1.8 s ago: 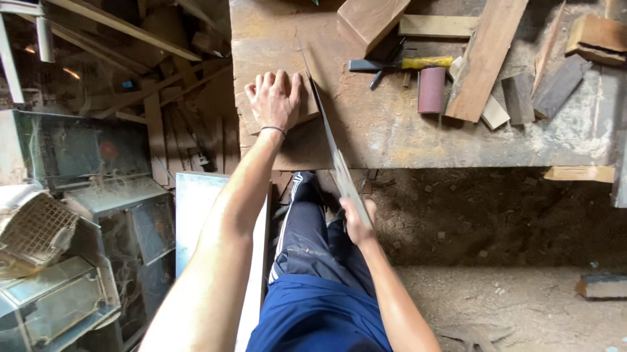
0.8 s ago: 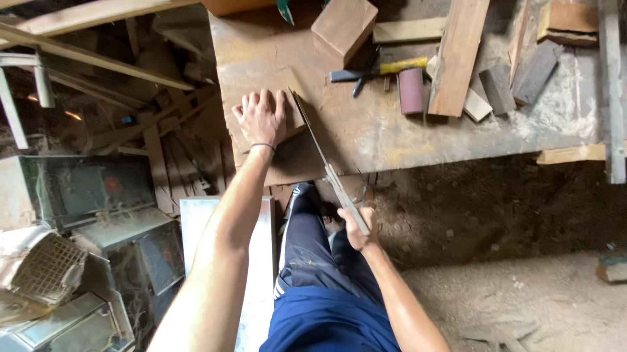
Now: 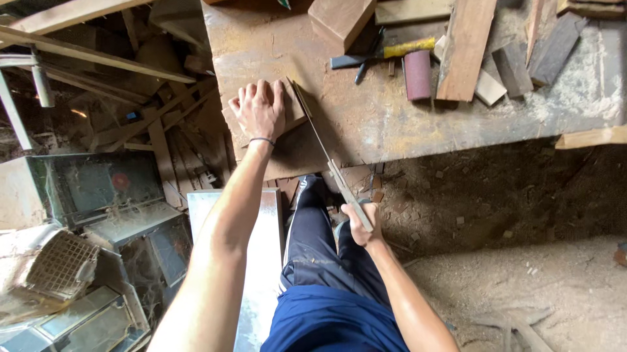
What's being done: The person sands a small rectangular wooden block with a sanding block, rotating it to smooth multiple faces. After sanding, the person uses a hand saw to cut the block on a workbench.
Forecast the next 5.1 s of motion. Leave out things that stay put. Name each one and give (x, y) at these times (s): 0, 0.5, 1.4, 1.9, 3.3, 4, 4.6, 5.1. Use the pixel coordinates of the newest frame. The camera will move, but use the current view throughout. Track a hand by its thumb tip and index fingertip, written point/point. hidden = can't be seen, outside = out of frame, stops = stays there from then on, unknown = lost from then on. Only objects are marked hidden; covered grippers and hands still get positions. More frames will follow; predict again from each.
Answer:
hand saw: (329, 159) (335, 171) (337, 174) (330, 163) (334, 171) (327, 161) (323, 156) (324, 153)
left hand: (278, 83)/(266, 87) (276, 81)/(265, 85) (274, 80)/(263, 84) (277, 82)/(264, 85) (265, 74)/(262, 75) stops
right hand: (347, 208)/(353, 225) (355, 228)/(361, 244) (360, 226)/(361, 234) (347, 212)/(350, 224) (358, 227)/(357, 233) (347, 213)/(351, 225) (341, 205)/(347, 218) (342, 205)/(344, 220)

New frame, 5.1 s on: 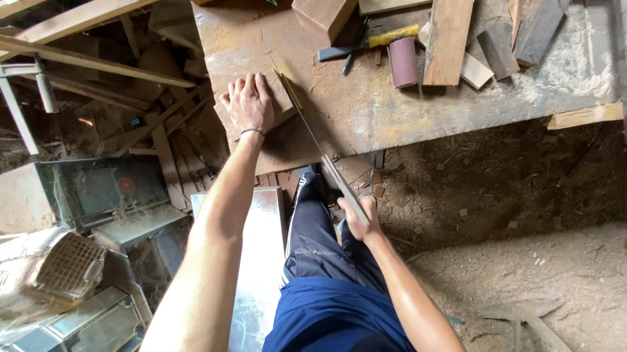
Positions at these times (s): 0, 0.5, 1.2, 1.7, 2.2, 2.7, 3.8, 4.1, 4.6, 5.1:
hand saw: (320, 151) (325, 165) (325, 162) (328, 161) (315, 150) (321, 158) (307, 142) (319, 159) (336, 152) (354, 130)
left hand: (259, 78)/(258, 81) (259, 76)/(256, 79) (261, 81)/(259, 85) (263, 79)/(261, 82) (261, 80)/(258, 81) (256, 76)/(254, 79) (256, 79)/(252, 82) (255, 76)/(253, 83) (255, 74)/(252, 78) (266, 140)/(232, 86)
right hand: (342, 200)/(345, 216) (352, 219)/(356, 233) (349, 217)/(351, 229) (354, 220)/(358, 226) (341, 200)/(342, 212) (348, 215)/(353, 230) (334, 197)/(339, 213) (347, 212)/(348, 224) (366, 207)/(374, 221) (373, 178)/(379, 191)

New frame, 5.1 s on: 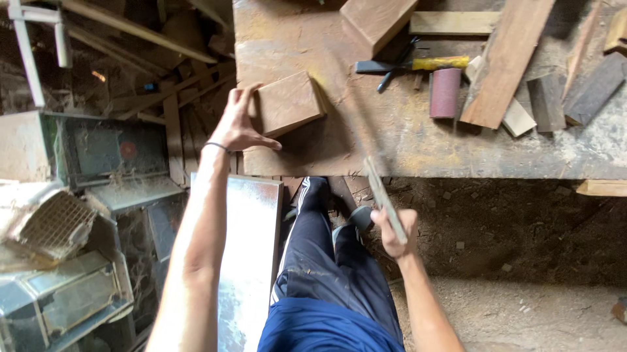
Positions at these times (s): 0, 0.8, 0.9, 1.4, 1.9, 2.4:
hand saw: (369, 156) (369, 137) (364, 133) (337, 139) (336, 143) (346, 170)
right hand: (377, 209)/(380, 223) (377, 192)/(381, 203) (373, 188)/(376, 201) (351, 189)/(356, 201) (350, 193)/(359, 209) (359, 215)/(360, 220)

